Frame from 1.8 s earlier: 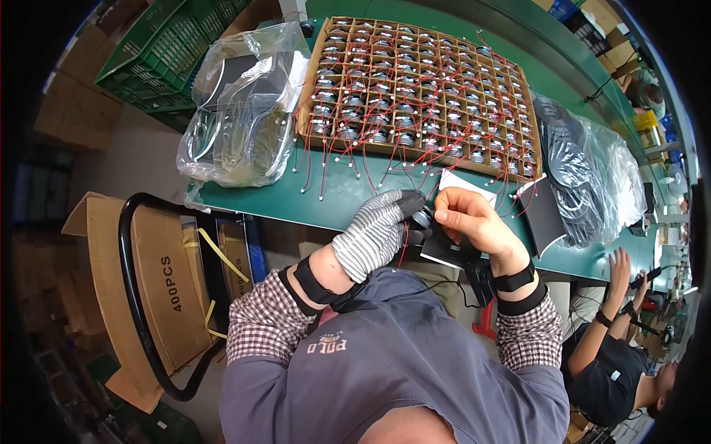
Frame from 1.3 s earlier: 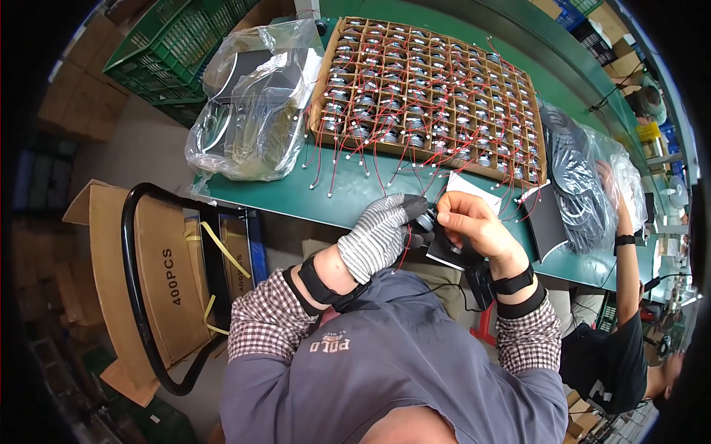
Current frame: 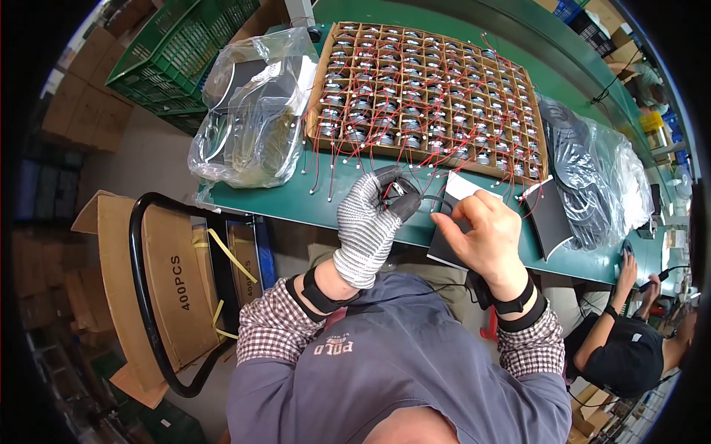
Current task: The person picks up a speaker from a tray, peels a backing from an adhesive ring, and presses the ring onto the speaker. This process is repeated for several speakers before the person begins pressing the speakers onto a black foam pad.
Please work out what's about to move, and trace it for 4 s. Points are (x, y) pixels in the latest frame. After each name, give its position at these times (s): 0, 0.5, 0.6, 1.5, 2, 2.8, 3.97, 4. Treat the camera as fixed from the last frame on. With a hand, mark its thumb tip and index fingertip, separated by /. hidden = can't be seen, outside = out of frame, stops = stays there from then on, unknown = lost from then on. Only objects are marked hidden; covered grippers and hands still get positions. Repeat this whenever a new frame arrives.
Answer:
small round speaker with red wire: (397, 193) (385, 183) (390, 184) (421, 209) (421, 211) (438, 206) (502, 67) (501, 67)
thin black adhesive foam strip: (434, 200) (426, 196) (429, 193) (418, 193) (420, 198) (438, 193) hidden hidden
left hand: (410, 199)/(399, 172) (383, 178)/(385, 164) (381, 177)/(388, 164) (415, 200)/(430, 186) (413, 199)/(431, 182) (433, 226)/(445, 189) (504, 67)/(495, 59) (501, 67)/(492, 59)
right hand: (445, 217)/(465, 220) (470, 217)/(479, 218) (468, 209)/(476, 212) (418, 183)/(421, 181) (436, 205)/(424, 193) (447, 232)/(428, 192) (523, 81)/(524, 81) (517, 78)/(519, 79)

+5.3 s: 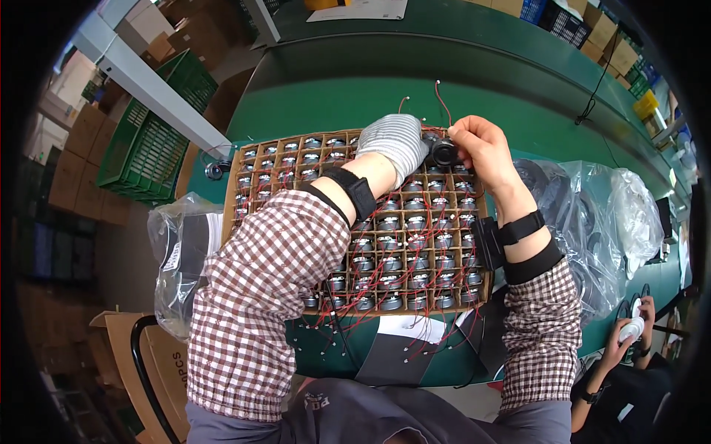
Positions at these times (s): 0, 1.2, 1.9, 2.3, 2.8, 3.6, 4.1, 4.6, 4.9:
small round speaker with red wire: (443, 153) (348, 335) (368, 364) (370, 358) (360, 357) (340, 364) (339, 364) (343, 360) (345, 358)
thin black adhesive foam strip: hidden hidden hidden (392, 327) (470, 368) (340, 365) (341, 359) stops
left hand: (421, 145)/(408, 139) (348, 341)/(349, 332) (367, 366)/(375, 353) (372, 365)/(378, 349) (359, 358)/(365, 342) (331, 357)/(343, 350) (330, 355)/(341, 351) (345, 368)/(346, 349) (349, 369)/(349, 349)
right hand: (452, 128)/(454, 135) (341, 381)/(330, 373) (394, 325)/(401, 319) (397, 326)/(405, 323) (494, 362)/(488, 359) (344, 371)/(356, 371) (344, 366)/(356, 365) stops

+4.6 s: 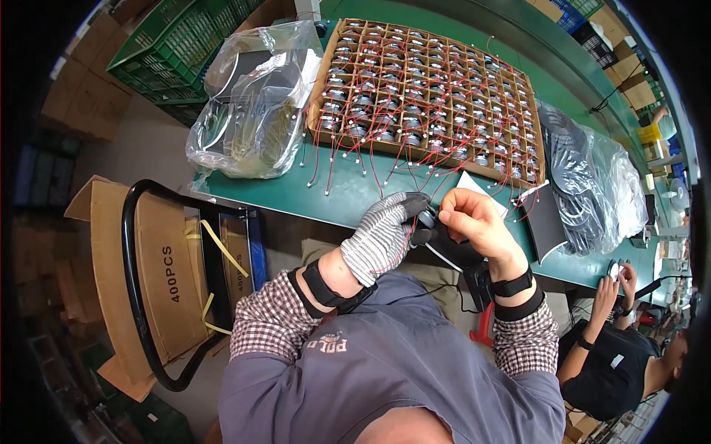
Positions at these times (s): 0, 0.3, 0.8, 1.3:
small round speaker with red wire: (425, 219) (426, 219) (420, 214) (398, 188)
left hand: (425, 229)/(432, 205) (425, 234)/(434, 206) (428, 216)/(428, 199) (413, 197)/(401, 167)
right hand: (440, 214)/(448, 219) (439, 215)/(446, 219) (438, 215)/(444, 219) (466, 209)/(483, 222)

